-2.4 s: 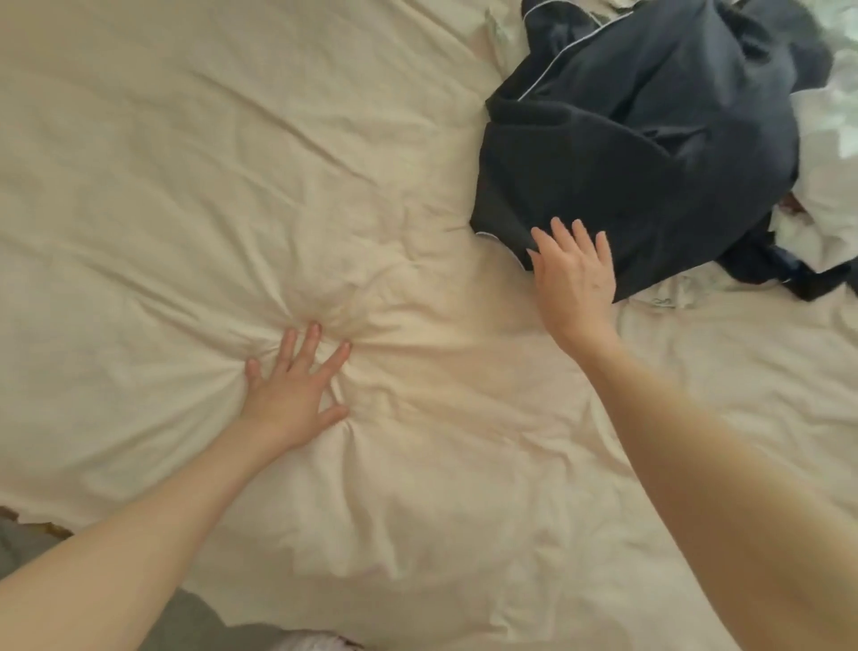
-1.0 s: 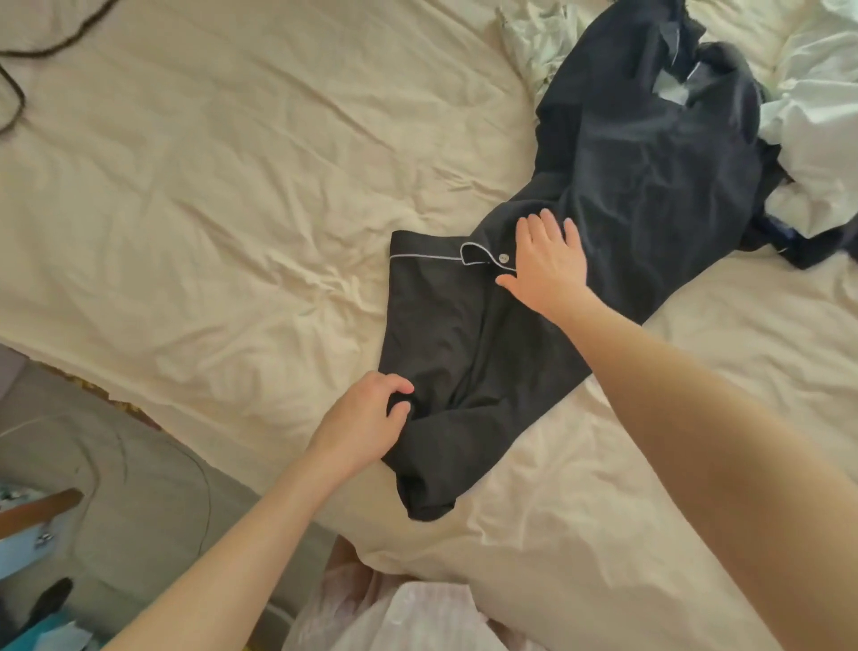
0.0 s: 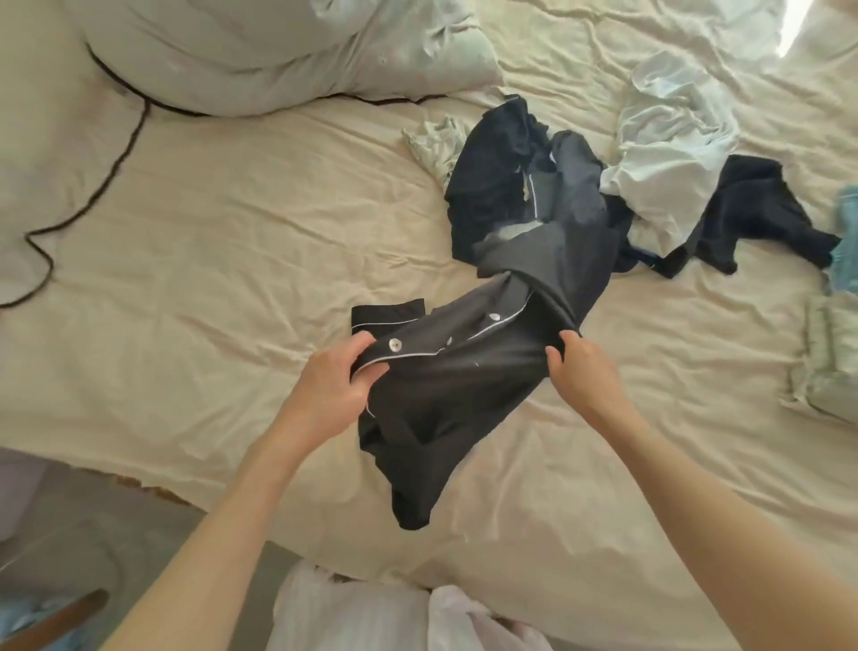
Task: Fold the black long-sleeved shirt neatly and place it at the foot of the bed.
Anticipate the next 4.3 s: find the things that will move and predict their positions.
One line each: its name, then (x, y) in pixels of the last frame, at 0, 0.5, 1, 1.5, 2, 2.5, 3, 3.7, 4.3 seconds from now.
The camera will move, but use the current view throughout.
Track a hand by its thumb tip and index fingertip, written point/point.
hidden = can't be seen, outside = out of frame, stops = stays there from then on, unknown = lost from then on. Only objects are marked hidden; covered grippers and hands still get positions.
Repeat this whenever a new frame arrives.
black long-sleeved shirt with white piping: (483, 349) (464, 364) (439, 393) (432, 415) (420, 436) (432, 396) (440, 381) (413, 388) (373, 173)
left hand: (382, 362)/(382, 355) (321, 549)/(333, 548) (394, 432)/(385, 421) (372, 503)/(377, 489) (359, 492)/(365, 480) (338, 432)/(337, 402) (359, 428)/(330, 411) (352, 272)/(346, 252) unknown
right hand: (553, 345)/(564, 338) (445, 377)/(452, 386) (378, 489)/(372, 497) (412, 441)/(420, 450) (468, 410)/(456, 415) (524, 356)/(539, 350) (376, 391)/(379, 344) (384, 254)/(383, 266) unknown

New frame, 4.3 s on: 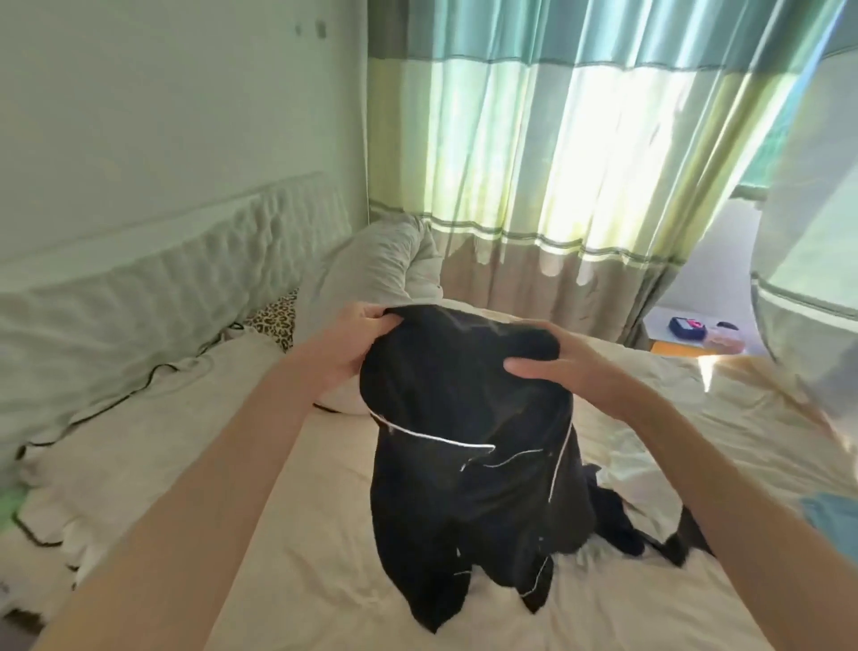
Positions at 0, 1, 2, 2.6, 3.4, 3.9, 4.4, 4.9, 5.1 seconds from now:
black long-sleeved shirt with white piping: (469, 456) (418, 435) (433, 510) (417, 544) (405, 566) (415, 570) (426, 525) (418, 542) (417, 548)
left hand: (404, 318)/(421, 326) (390, 328)/(397, 316) (360, 395)/(372, 405) (340, 403)/(355, 405) (323, 443)/(339, 436) (365, 452)/(364, 450) (364, 367)/(378, 374) (357, 414)/(362, 409) (363, 425)/(365, 422)
right hand: (504, 366)/(503, 331) (444, 292)/(437, 295) (518, 380)/(527, 390) (497, 469)/(524, 472) (491, 517)/(479, 481) (519, 451)/(515, 446) (514, 387)/(503, 387) (494, 413)/(495, 412) (496, 405)/(494, 408)

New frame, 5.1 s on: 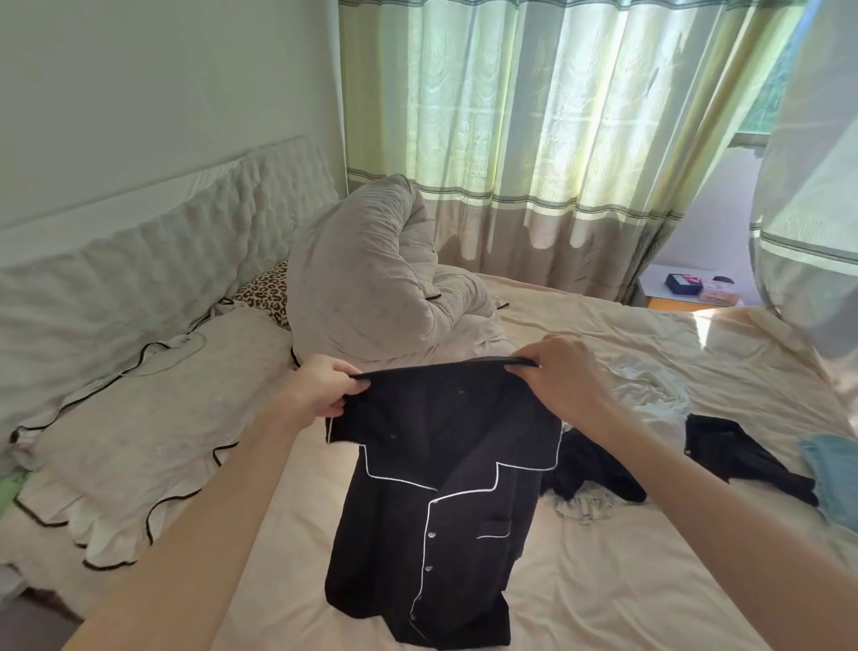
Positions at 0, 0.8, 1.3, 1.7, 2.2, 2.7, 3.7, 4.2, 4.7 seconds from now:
black long-sleeved shirt with white piping: (432, 503) (428, 507) (423, 513) (423, 511) (429, 486) (456, 429) (453, 599) hidden outside
left hand: (369, 385)/(369, 382) (368, 392)/(375, 389) (359, 407)/(362, 406) (357, 412)/(362, 410) (357, 338)/(367, 339) (398, 276)/(388, 257) (254, 355)/(285, 368) unknown
right hand: (507, 357)/(505, 360) (514, 367)/(495, 357) (495, 380)/(475, 365) (502, 380)/(481, 365) (530, 330)/(512, 325) (585, 223)/(572, 236) (660, 385)/(674, 411) unknown

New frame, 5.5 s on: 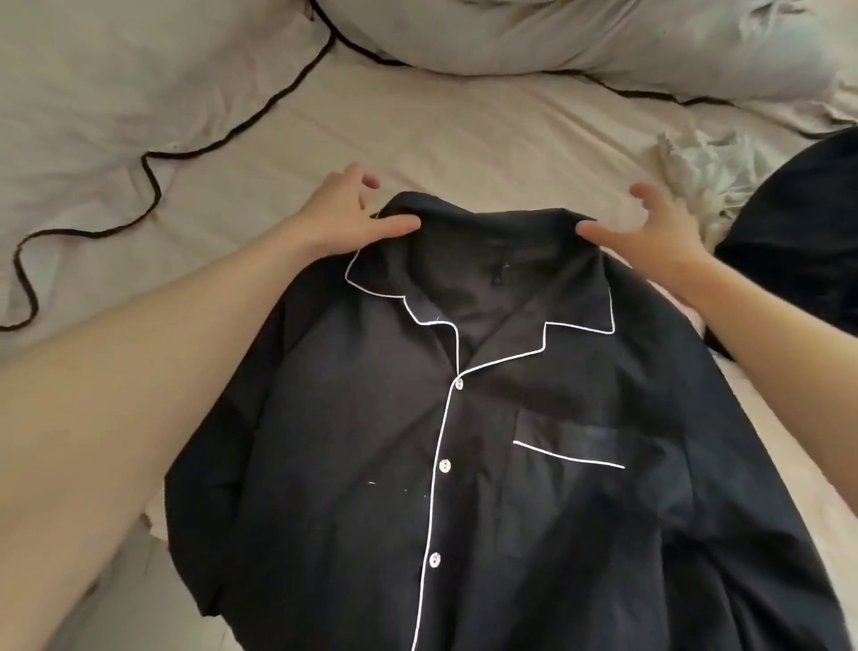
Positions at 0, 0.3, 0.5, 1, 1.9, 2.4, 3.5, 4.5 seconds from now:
black long-sleeved shirt with white piping: (483, 470) (472, 466) (465, 477) (428, 443) (442, 481) (344, 515) (446, 506) (454, 566)
left hand: (414, 218)/(381, 187) (280, 304)/(255, 290) (212, 360)/(212, 366) (120, 272)/(147, 311) (130, 458)/(115, 416) outside outside/(315, 648) outside
right hand: (578, 221)/(628, 191) (436, 397)/(467, 346) (391, 474)/(422, 426) (413, 467)/(443, 432) (402, 469)/(427, 427) (257, 515)/(278, 447) outside/(450, 638) outside

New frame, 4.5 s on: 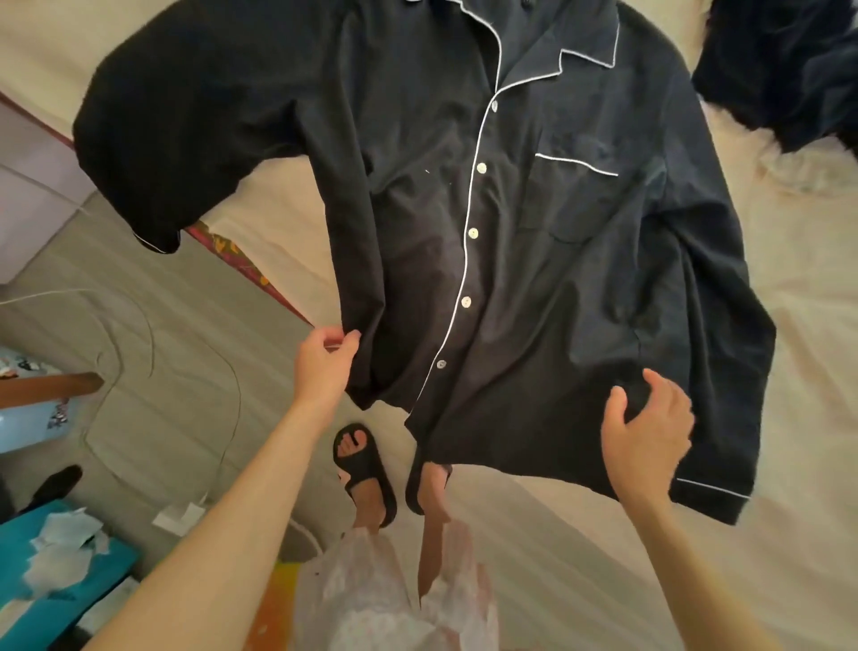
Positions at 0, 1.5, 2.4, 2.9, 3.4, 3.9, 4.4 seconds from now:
black long-sleeved shirt with white piping: (489, 235) (487, 243) (499, 253) (489, 247) (604, 259) (778, 259) (616, 239)
left hand: (351, 329)/(346, 329) (279, 403)/(284, 398) (232, 418)/(244, 418) (416, 422)/(414, 387) (850, 540)/(833, 447) outside (686, 427)/(691, 415)
right hand: (619, 390)/(648, 374) (728, 461)/(709, 459) (751, 505)/(729, 509) (747, 487)/(752, 503) outside outside (743, 409)/(701, 410)

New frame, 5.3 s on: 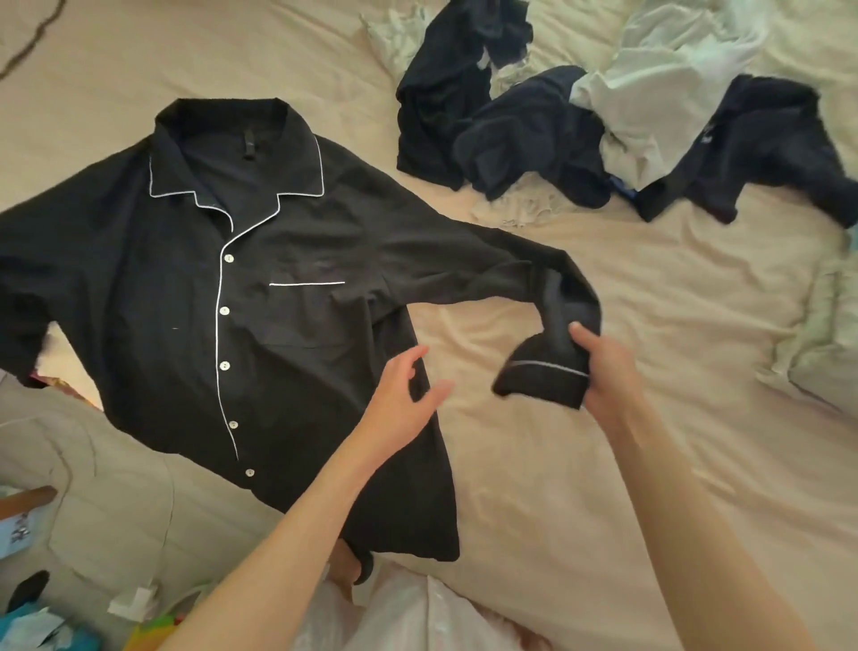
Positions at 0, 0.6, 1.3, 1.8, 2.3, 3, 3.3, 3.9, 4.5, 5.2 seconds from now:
black long-sleeved shirt with white piping: (255, 329) (241, 330) (260, 328) (244, 305) (259, 289) (266, 299) (264, 314) (258, 311) (208, 317) (255, 328)
left hand: (450, 379)/(427, 337) (309, 273)/(303, 280) (162, 305)/(168, 290) (378, 215)/(371, 191) (367, 152)/(378, 154) (339, 206)/(333, 194) (239, 305)/(232, 289) (5, 346)/(29, 353) outside (202, 408)/(230, 392)
right hand: (564, 327)/(556, 325) (499, 312)/(475, 313) (382, 304)/(373, 320) (383, 290)/(370, 295) (401, 268)/(399, 263) (412, 281)/(433, 288) (324, 314)/(347, 287) (121, 376)/(131, 329) (118, 353)/(139, 326) (342, 351)/(362, 374)

